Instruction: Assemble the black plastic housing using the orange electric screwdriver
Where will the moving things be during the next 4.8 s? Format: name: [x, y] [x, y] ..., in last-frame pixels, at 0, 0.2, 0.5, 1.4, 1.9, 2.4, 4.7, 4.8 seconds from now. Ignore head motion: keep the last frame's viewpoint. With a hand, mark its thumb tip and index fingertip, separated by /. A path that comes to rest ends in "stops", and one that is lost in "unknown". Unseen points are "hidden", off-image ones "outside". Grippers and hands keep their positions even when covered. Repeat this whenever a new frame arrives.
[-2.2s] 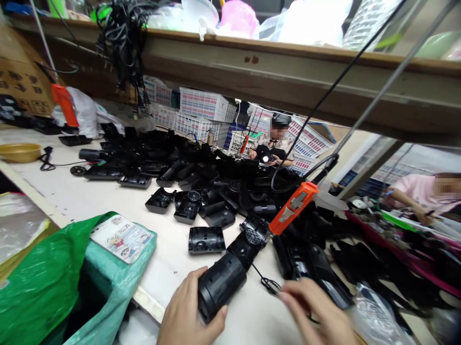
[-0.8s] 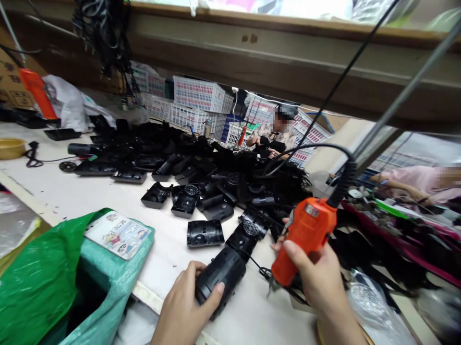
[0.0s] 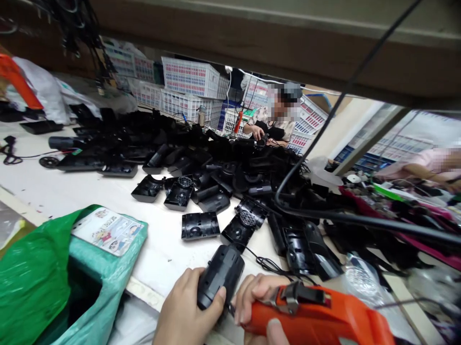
black cylindrical housing with power cord: [220, 277] [219, 275] [220, 276] [216, 276] [218, 277] [217, 277] [237, 297] [236, 299]
orange electric screwdriver: [317, 318] [310, 306] [310, 272] [248, 257] [233, 256] [241, 250] [288, 205] [288, 205]
left hand: [216, 285]/[212, 276] [214, 284]/[211, 277] [216, 290]/[211, 276] [214, 302]/[209, 284] [211, 298]/[210, 287] [210, 298]/[209, 290] [232, 317]/[231, 271] [232, 317]/[236, 275]
right hand: [276, 315]/[259, 295] [271, 320]/[255, 297] [305, 277]/[270, 255] [237, 260]/[226, 273] [239, 269]/[219, 274] [203, 294]/[209, 269] [255, 298]/[252, 298] [254, 304]/[251, 300]

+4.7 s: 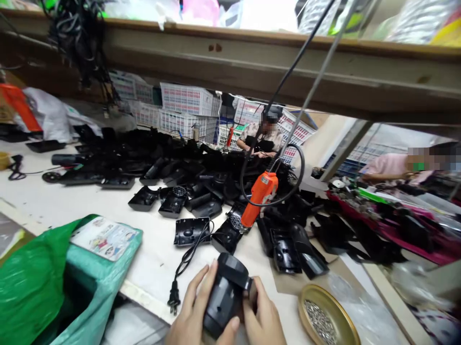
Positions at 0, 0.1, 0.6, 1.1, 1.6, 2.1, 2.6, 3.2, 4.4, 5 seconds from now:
black cylindrical housing with power cord: [225, 293] [224, 296] [228, 293] [223, 290] [224, 294] [226, 295] [225, 295] [225, 293] [224, 276] [225, 288]
orange electric screwdriver: [259, 199] [259, 199] [259, 199] [259, 199] [259, 199] [259, 199] [259, 199] [259, 199] [259, 199] [313, 221]
black U-shaped mounting bracket: [241, 281] [242, 285] [243, 283] [240, 288] [240, 295] [243, 294] [245, 299] [247, 306] [239, 292] [245, 296]
left hand: [220, 312]/[219, 267] [220, 312]/[224, 270] [219, 310]/[219, 268] [220, 304]/[213, 271] [220, 312]/[215, 276] [222, 314]/[218, 278] [225, 315]/[237, 290] [223, 312]/[236, 289] [220, 299]/[224, 306] [209, 302]/[218, 301]
right hand: [242, 294]/[240, 296] [241, 300]/[239, 298] [245, 291]/[238, 267] [244, 294]/[234, 274] [241, 295]/[228, 282] [242, 294]/[236, 279] [258, 300]/[251, 279] [320, 312]/[321, 326] [246, 281]/[234, 274] [287, 233]/[294, 227]

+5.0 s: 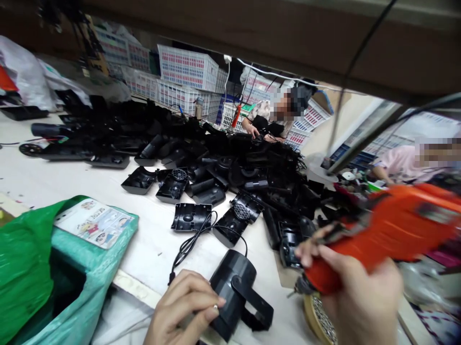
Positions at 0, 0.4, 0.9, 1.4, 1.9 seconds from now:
orange electric screwdriver: [378, 238] hidden hidden [335, 266] [327, 233]
black U-shaped mounting bracket: [256, 304] [250, 296] [248, 294] [256, 305] [256, 305]
small silver screw: [215, 307] [223, 323] [223, 321] [246, 283] [244, 274]
left hand: [214, 308]/[223, 307] [222, 320]/[229, 320] [220, 318]/[226, 319] [249, 325]/[228, 262] [232, 309]/[236, 269]
right hand: [314, 238]/[323, 230] [343, 303]/[343, 286] [330, 295]/[328, 280] [309, 256]/[317, 243] [286, 238]/[293, 230]

